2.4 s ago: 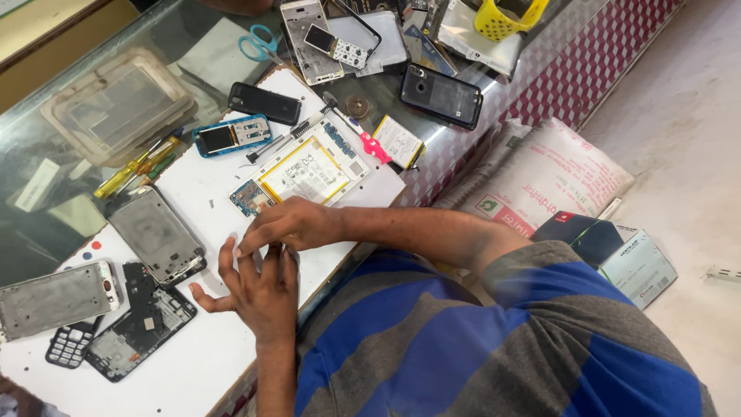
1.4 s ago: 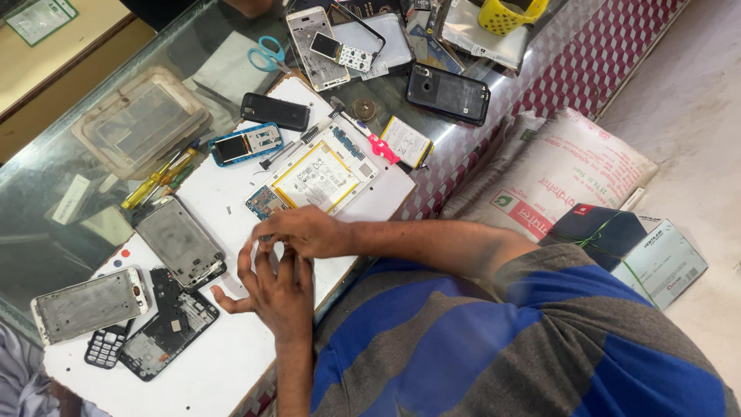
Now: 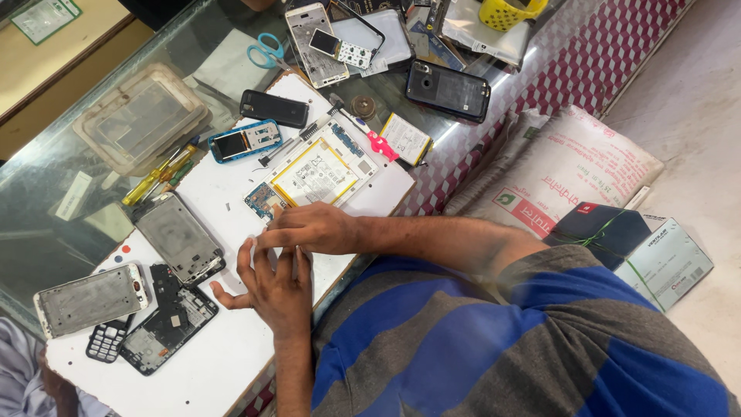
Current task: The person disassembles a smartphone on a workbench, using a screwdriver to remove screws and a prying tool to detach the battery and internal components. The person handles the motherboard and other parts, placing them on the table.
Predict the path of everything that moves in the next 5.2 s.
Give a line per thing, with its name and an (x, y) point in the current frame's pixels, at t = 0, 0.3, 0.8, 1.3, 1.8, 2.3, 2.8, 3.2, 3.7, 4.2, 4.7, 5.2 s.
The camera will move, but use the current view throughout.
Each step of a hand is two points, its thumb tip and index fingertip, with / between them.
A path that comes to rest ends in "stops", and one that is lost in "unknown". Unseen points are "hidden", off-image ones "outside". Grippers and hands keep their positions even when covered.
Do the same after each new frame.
left hand: (300, 248)/(290, 247) (299, 245)/(288, 240) (350, 192)/(340, 186) (350, 197)/(340, 189) (356, 203)/(342, 190) (358, 193)/(341, 183) stops
right hand: (283, 242)/(259, 239) (283, 240)/(259, 242) (342, 165)/(333, 171) (345, 162)/(335, 172) (354, 167)/(336, 176) (332, 165)/(322, 160) (340, 156)/(328, 166) (330, 160)/(321, 151) (336, 162)/(324, 168) (345, 162)/(332, 161) (339, 152)/(330, 159) (338, 162)/(327, 160)

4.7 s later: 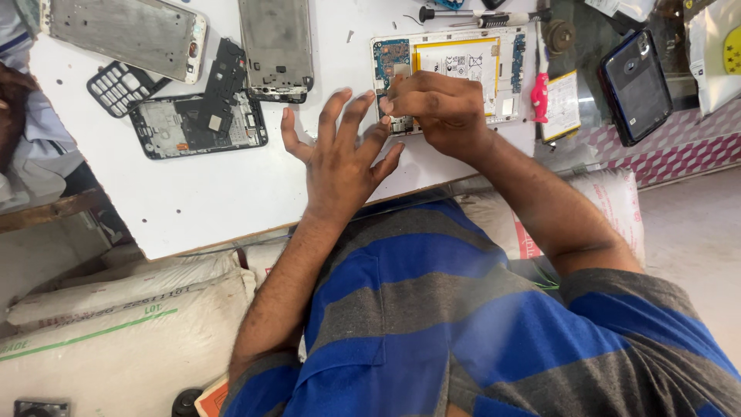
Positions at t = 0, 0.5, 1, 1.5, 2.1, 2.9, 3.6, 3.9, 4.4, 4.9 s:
thin metal screwdriver: hidden hidden hidden hidden hidden (393, 98) (417, 103) (414, 107) (430, 91) (424, 94)
left hand: (402, 146)/(386, 132) (401, 150)/(388, 133) (399, 146)/(384, 131) (396, 151)/(382, 131) (396, 147)/(381, 131) (387, 141)/(378, 130) (390, 132)/(372, 119) (389, 127)/(375, 123) (337, 145)/(326, 140) (339, 150)/(329, 138)
right hand: (398, 99)/(390, 109) (393, 111)/(384, 108) (394, 102)/(383, 109) (397, 98)/(382, 98) (391, 106)/(368, 100) (398, 92)/(392, 70) (426, 103)/(438, 66) (425, 106)/(438, 68) (437, 92)/(457, 53) (432, 92)/(446, 56)

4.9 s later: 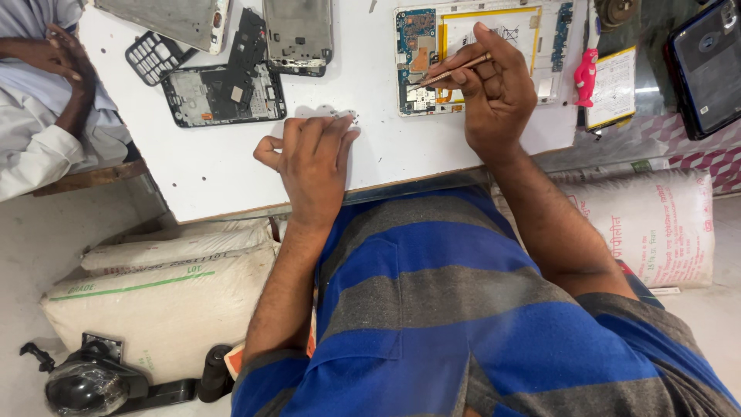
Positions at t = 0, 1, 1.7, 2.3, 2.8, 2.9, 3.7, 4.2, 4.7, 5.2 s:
thin metal screwdriver: (452, 72) (501, 86) (507, 82) (483, 98) (447, 106) (446, 108) (433, 110) (429, 113) (431, 131) (420, 132)
left hand: (358, 132)/(347, 119) (353, 188)/(358, 179) (429, 391)/(453, 379) (446, 225)/(463, 211) (381, 136)/(366, 107) (380, 135)/(365, 104) (380, 143)/(367, 96) (379, 139)/(369, 91) (383, 137)/(376, 85) (385, 136)/(380, 86)
right hand: (461, 70)/(478, 28) (509, 85)/(543, 49) (513, 78)/(549, 41) (493, 92)/(513, 68) (462, 107)/(475, 100) (461, 109)/(474, 103) (451, 108)/(464, 105) (448, 109)/(460, 109) (438, 147)/(446, 141) (430, 143)/(431, 136)

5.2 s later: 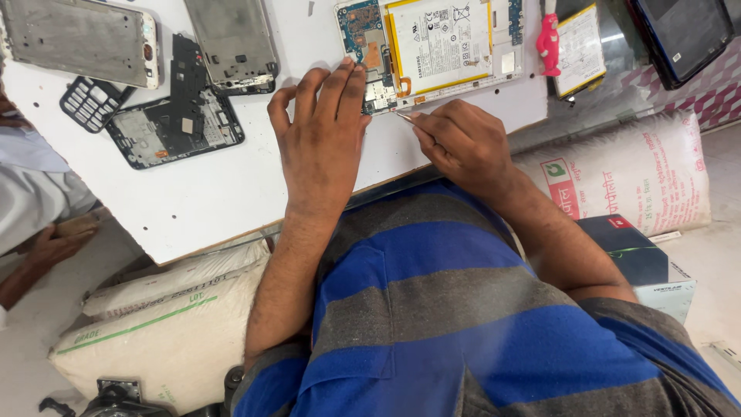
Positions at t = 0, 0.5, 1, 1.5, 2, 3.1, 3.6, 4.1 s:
right hand: (418, 127)/(418, 120) (414, 124)/(419, 119) (404, 124)/(409, 115) (400, 124)/(415, 125) (401, 123)/(407, 115) (399, 122)/(404, 116) (394, 125)/(409, 127) (403, 121)/(408, 111)

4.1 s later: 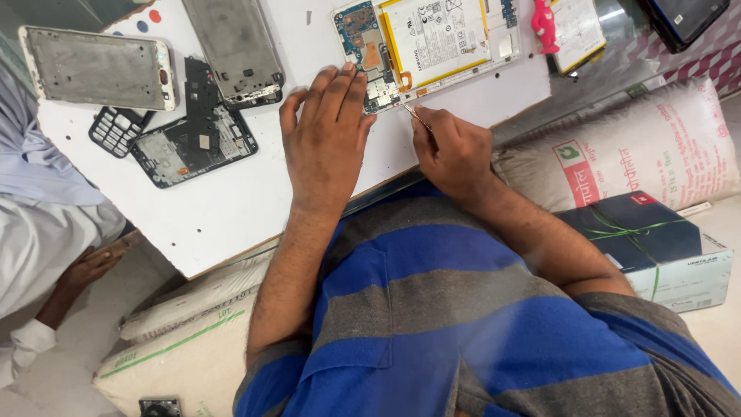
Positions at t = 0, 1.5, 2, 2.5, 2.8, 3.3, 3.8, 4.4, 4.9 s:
thin metal screwdriver: (415, 115) (481, 108) (478, 106) (479, 107) (479, 103) (480, 100) (473, 102) (467, 100) (476, 100)
small black and silver shield bracket: (382, 91) (382, 91) (382, 91) (402, 115) (404, 114) (412, 117) (398, 127) (245, 194) (238, 183)
left hand: (374, 122)/(359, 77) (374, 77)/(372, 35) (397, 129)/(381, 75) (407, 135)/(395, 85) (403, 104)/(397, 77) (413, 85)/(402, 88) (390, 95)/(381, 93) (223, 168)/(208, 164) (228, 156)/(223, 155)
right hand: (415, 122)/(419, 112) (484, 112)/(487, 99) (487, 112)/(485, 95) (486, 110)/(483, 93) (487, 106)/(484, 89) (487, 105)/(486, 89) (478, 106)/(478, 90) (474, 111)/(474, 94) (477, 107)/(480, 89)

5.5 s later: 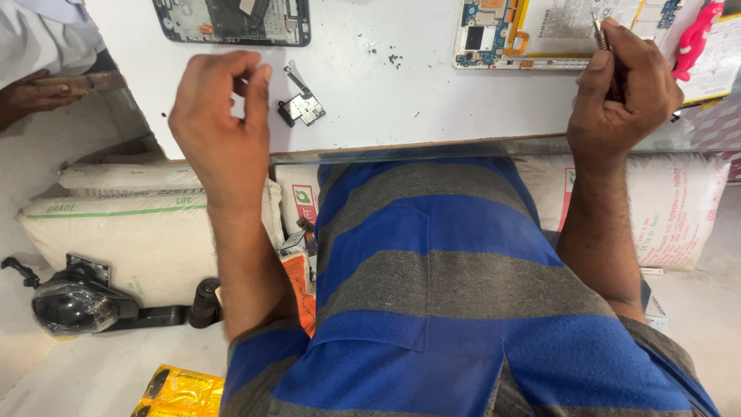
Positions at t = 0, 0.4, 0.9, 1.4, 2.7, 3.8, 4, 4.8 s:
thin metal screwdriver: (602, 37) (606, 32) (604, 32) (602, 34) (587, 38) (589, 40) (587, 40) (584, 45)
small black and silver shield bracket: (302, 108) (307, 97) (307, 99) (307, 99) (301, 124) (322, 132) stops
left hand: (268, 72)/(256, 62) (320, 104)/(291, 77) (328, 111)/(297, 65) (327, 114)/(299, 67) (289, 141)/(276, 107) (472, 88)/(469, 57) (473, 85)/(469, 60) (463, 83)/(458, 69)
right hand: (604, 46)/(610, 23) (610, 41)/(619, 18) (607, 42)/(615, 20) (605, 42)/(613, 19) (591, 49)/(599, 27) (592, 48)/(598, 28) (591, 48)/(598, 29) (588, 52)/(593, 35)

